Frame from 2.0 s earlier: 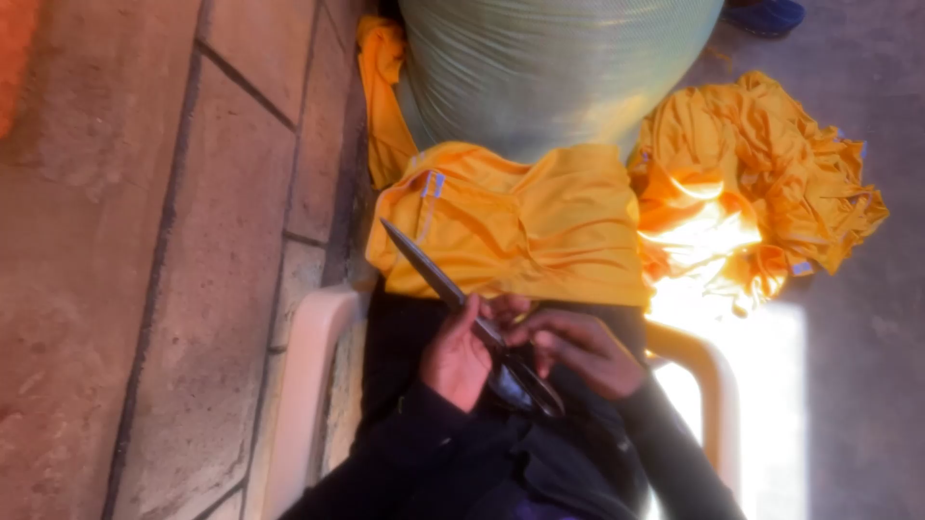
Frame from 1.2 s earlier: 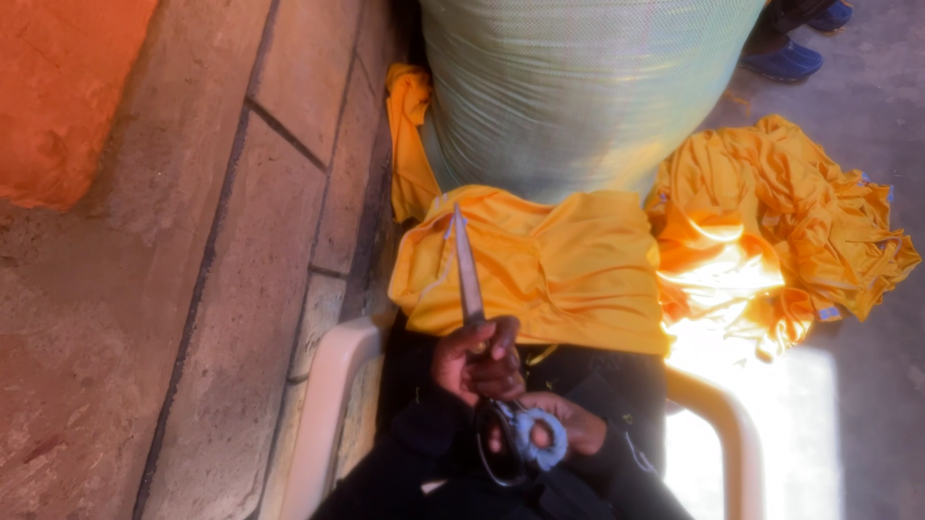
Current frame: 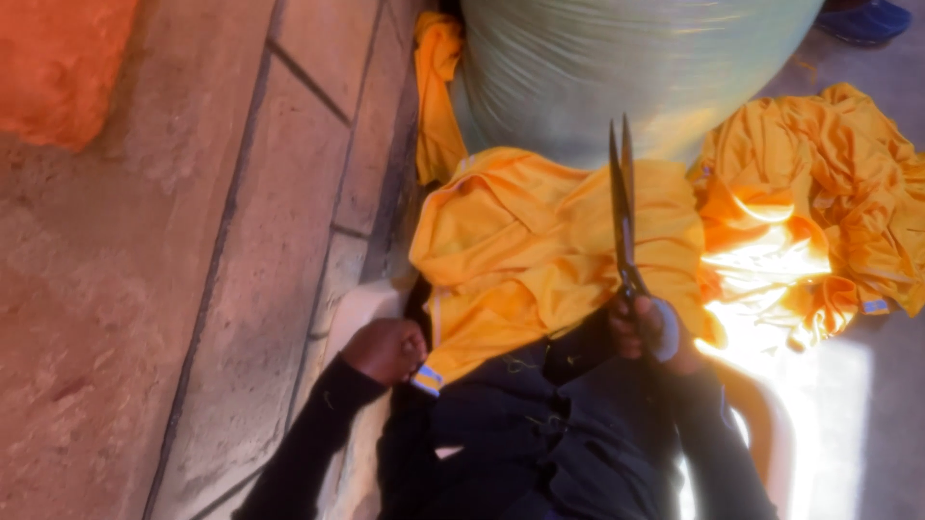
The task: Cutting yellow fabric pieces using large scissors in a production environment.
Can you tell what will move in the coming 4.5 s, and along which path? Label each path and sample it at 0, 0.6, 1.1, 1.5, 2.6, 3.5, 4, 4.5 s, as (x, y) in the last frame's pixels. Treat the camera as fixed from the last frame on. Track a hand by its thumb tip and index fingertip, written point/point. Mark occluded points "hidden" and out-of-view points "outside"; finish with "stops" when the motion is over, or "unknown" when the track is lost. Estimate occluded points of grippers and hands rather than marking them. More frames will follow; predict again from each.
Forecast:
large scissors with blue-wrapped handle: (627, 260) (605, 326) (596, 369) (586, 308) (575, 390) (548, 357) (544, 360) (538, 349)
yellow polo shirt: (549, 260) (550, 252) (560, 248) (547, 244) (561, 239) (565, 231) stops
left hand: (422, 357)/(418, 358) (501, 335)/(499, 323) (495, 345)/(495, 346) (479, 289)/(492, 273) (481, 292)/(480, 286) (489, 276)/(493, 281) (488, 293)/(494, 295) (481, 287)/(485, 288)
right hand: (642, 297)/(622, 311) (619, 398)/(607, 388) (649, 469)/(623, 454) (614, 426)/(587, 390) (653, 482)/(617, 466) (620, 420)/(569, 424) (621, 423)/(567, 427) (616, 415)/(559, 420)

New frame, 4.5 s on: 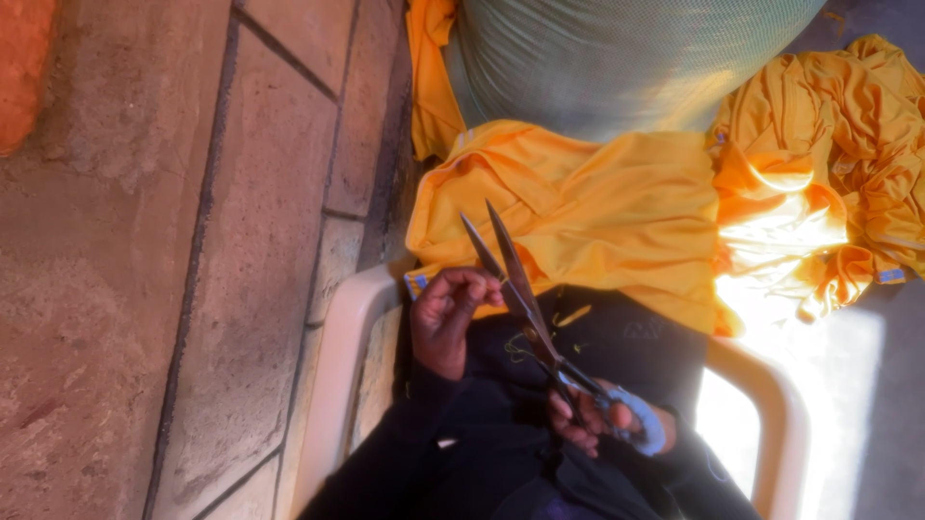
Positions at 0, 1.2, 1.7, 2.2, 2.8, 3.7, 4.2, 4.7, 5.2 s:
large scissors with blue-wrapped handle: (541, 344) (601, 382) (554, 351) (544, 338) (595, 266) (560, 266) (513, 219) stops
left hand: (478, 283)/(483, 283) (477, 261)/(483, 257) (484, 287)/(481, 286) (472, 287)/(475, 289) (494, 267)/(473, 264) (454, 269)/(446, 277) (483, 274)/(472, 264) (482, 285)/(472, 252) (438, 266)/(441, 259)
right hand: (623, 416)/(563, 416) (684, 456)/(649, 480) (636, 431)/(601, 424) (611, 409)/(591, 408) (659, 372)/(604, 352) (605, 352)/(570, 342) (532, 270)/(516, 282) (537, 270)/(517, 284) (533, 277)/(518, 289)

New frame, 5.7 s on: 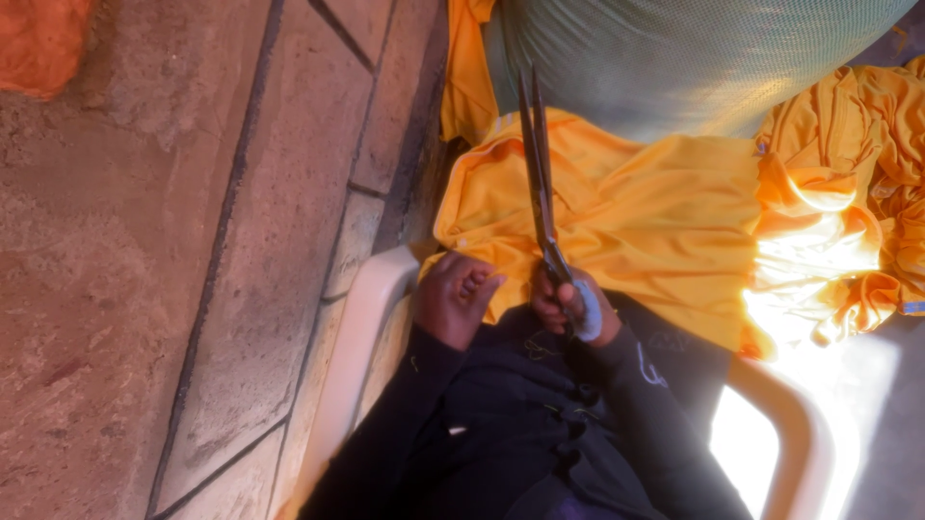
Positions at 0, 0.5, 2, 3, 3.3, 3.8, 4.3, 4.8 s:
large scissors with blue-wrapped handle: (545, 225) (584, 367) (603, 340) (595, 384) (596, 386) (591, 397) (569, 375) (572, 364)
left hand: (502, 278)/(489, 269) (467, 277)/(470, 277) (499, 301)/(480, 273) (471, 297)/(473, 296) (488, 309)/(480, 304) (469, 299)/(472, 300) (473, 303)/(477, 304) (439, 294)/(446, 293)
right hand: (564, 287)/(543, 292) (677, 450)/(633, 449) (675, 437)/(642, 429) (677, 458)/(644, 464) (677, 461)/(648, 471) (648, 473)/(653, 473) (641, 444)/(623, 450) (644, 437)/(624, 435)

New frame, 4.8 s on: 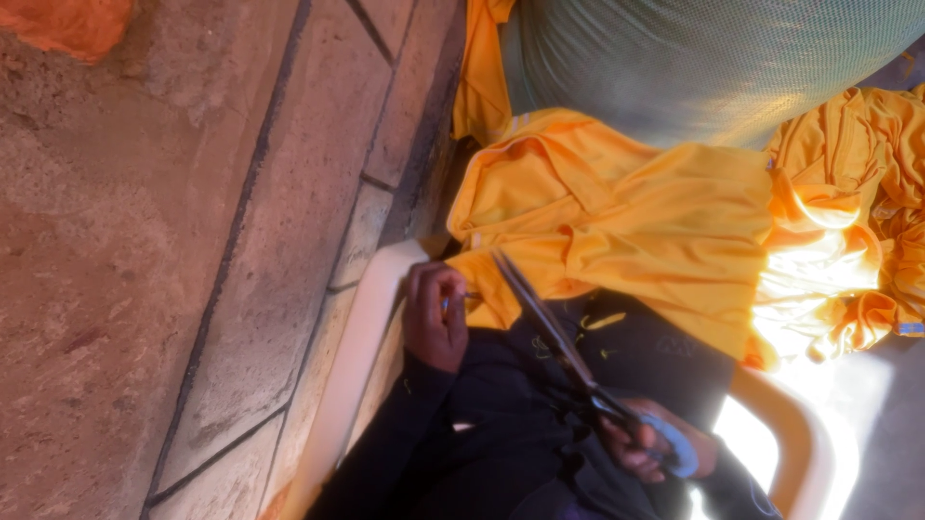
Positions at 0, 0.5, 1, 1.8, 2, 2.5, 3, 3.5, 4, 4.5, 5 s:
large scissors with blue-wrapped handle: (575, 364) (590, 352) (591, 353) (605, 387) (601, 408) (586, 393) (565, 369) (603, 348) (585, 348) (617, 378) (612, 356)
left hand: (453, 285)/(459, 285) (528, 311)/(514, 291) (510, 296)/(503, 299) (504, 298)/(505, 299) (494, 293)/(495, 294) (495, 305)/(495, 306) (492, 303)/(496, 305) (508, 313)/(495, 287) (517, 307)/(508, 310) (491, 292)/(473, 305) (509, 269)/(508, 271)
right hand: (645, 439)/(624, 438) (664, 438)/(626, 439) (662, 441)/(632, 440) (687, 470)/(644, 469) (661, 488)/(649, 486) (646, 484)/(637, 467) (630, 428)/(620, 435) (681, 428)/(642, 434) (654, 426)/(622, 431) (705, 462)/(655, 467) (688, 445)/(639, 444)

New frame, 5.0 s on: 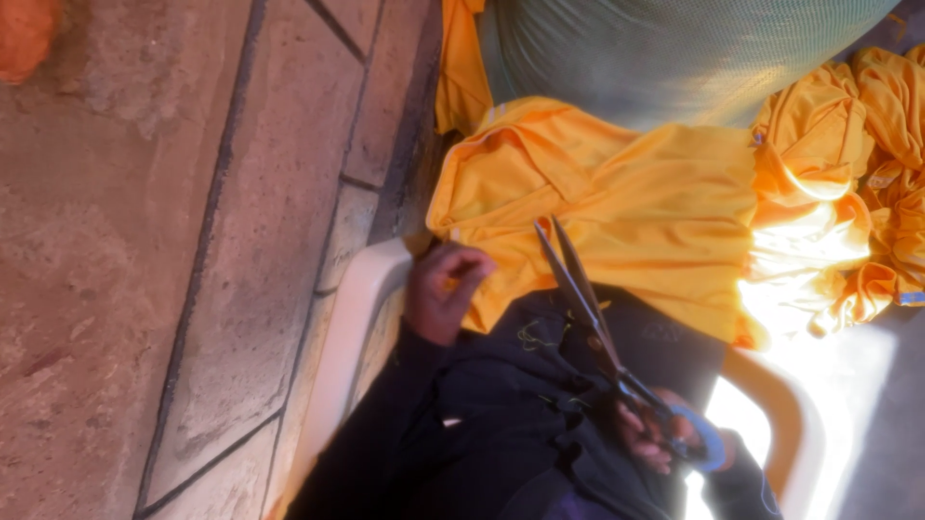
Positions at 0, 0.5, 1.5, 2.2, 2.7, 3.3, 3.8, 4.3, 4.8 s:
large scissors with blue-wrapped handle: (604, 344) (610, 359) (581, 365) (626, 345) (628, 379) (632, 381) (640, 374) (620, 363) (624, 382)
left hand: (488, 263)/(489, 265) (512, 276)/(508, 283) (517, 292)/(516, 296) (546, 272)/(533, 261) (524, 247)/(525, 248) (537, 268)/(535, 269) (545, 278)/(525, 263) (531, 292)/(528, 286) (525, 280)/(523, 286)
right hand: (682, 430)/(635, 431) (693, 445)/(650, 451) (664, 434)/(631, 441) (704, 433)/(663, 436) (711, 471)/(659, 477) (712, 472)/(665, 484) (718, 472)/(661, 467) (702, 459)/(652, 456) (707, 472)/(657, 474)

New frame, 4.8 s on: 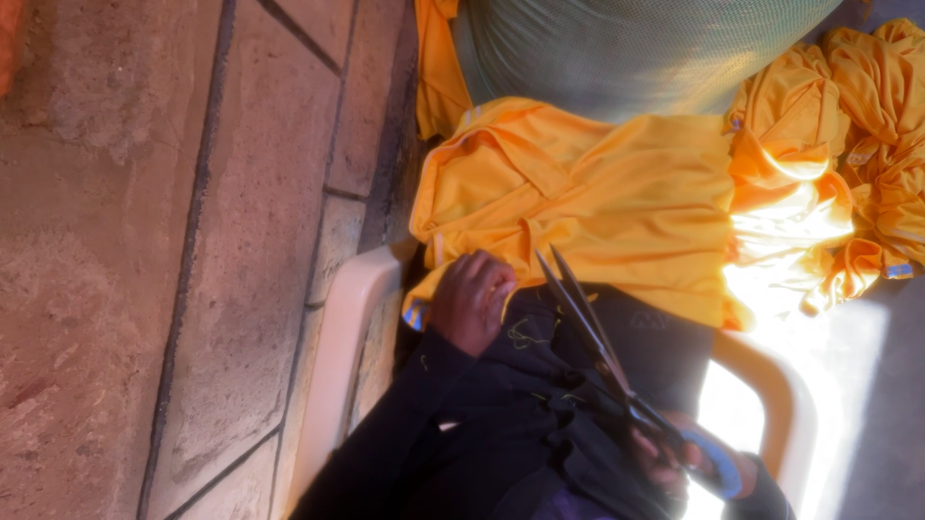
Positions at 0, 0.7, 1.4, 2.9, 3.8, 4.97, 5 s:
large scissors with blue-wrapped handle: (614, 373) (609, 396) (586, 368) (569, 176) (662, 234) (648, 257) (644, 258)
yellow polo shirt: (572, 202) (575, 202) (575, 200) (579, 193) (579, 200) (581, 223) (582, 224)
left hand: (509, 279)/(507, 285) (505, 277)/(505, 281) (517, 283)/(515, 291) (473, 252)/(477, 248) (505, 259)/(514, 247) (553, 210)/(542, 196) (551, 205)/(541, 198)
right hand: (699, 456)/(653, 462) (690, 479)/(642, 477) (662, 447)/(629, 451) (556, 255)/(561, 244) (593, 297)/(618, 291) (615, 343)/(618, 330) (612, 341)/(616, 330)

